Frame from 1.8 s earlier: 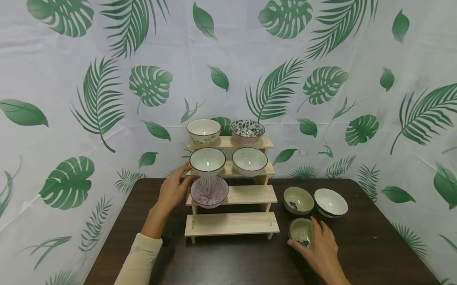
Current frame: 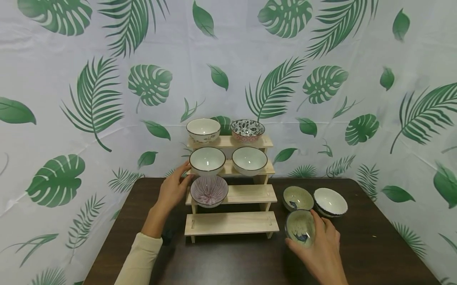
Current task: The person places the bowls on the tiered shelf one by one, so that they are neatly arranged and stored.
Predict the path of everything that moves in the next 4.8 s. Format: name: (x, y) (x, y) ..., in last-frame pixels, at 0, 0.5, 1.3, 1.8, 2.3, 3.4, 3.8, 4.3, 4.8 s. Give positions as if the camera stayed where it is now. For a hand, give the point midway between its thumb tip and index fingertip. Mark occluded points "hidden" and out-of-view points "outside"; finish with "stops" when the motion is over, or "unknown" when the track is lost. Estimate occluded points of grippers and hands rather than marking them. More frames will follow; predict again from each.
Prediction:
olive green bowl with blue motif: (301, 227) (297, 222) (290, 215) (285, 212) (279, 211) (268, 206) (265, 204) (261, 203) (257, 202)
right hand: (302, 224) (298, 219) (289, 212) (283, 208) (278, 207) (266, 203) (263, 200) (259, 199) (255, 198)

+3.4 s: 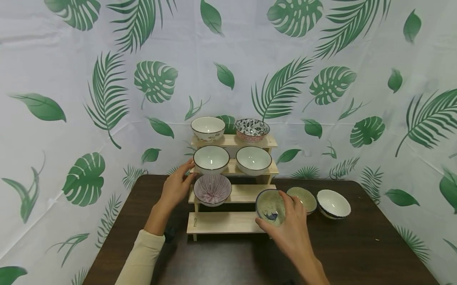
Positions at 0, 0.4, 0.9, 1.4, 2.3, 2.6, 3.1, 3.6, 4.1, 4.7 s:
olive green bowl with blue motif: (272, 207) (269, 205) (265, 204) (261, 202) (253, 196) (254, 195) stops
right hand: (270, 204) (267, 201) (262, 200) (259, 198) (252, 192) stops

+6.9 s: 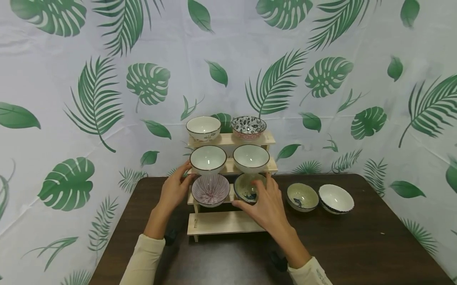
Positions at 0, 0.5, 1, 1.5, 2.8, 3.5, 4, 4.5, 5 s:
right hand: (245, 193) (250, 194) (265, 190) (282, 183) (315, 181) (332, 185) (334, 191) (335, 193) (335, 195)

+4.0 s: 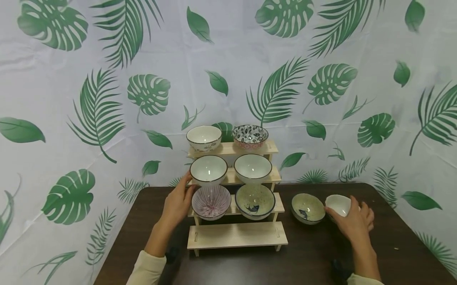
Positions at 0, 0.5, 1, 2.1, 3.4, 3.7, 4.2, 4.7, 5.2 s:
white bowl with dark patterned exterior: (342, 208) (342, 208) (342, 209) (343, 211) (345, 201) (342, 201) (338, 202) (332, 206) (325, 213)
right hand: (342, 201) (343, 204) (343, 205) (344, 207) (345, 195) (342, 195) (337, 195) (328, 198) (318, 203)

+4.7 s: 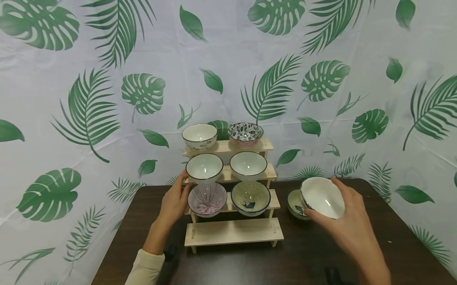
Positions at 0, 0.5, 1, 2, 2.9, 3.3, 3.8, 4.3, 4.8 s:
white bowl with dark patterned exterior: (323, 199) (315, 205) (304, 213) (266, 228) (231, 244) (226, 245) (224, 241) (220, 242) (217, 244)
right hand: (322, 193) (312, 197) (298, 205) (259, 223) (226, 242) (221, 243) (218, 241) (216, 242) (212, 244)

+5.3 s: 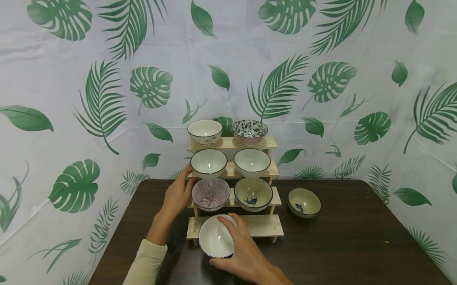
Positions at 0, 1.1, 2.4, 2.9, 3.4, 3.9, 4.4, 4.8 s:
white bowl with dark patterned exterior: (218, 237) (216, 232) (212, 228) stops
right hand: (214, 238) (213, 233) (208, 230) stops

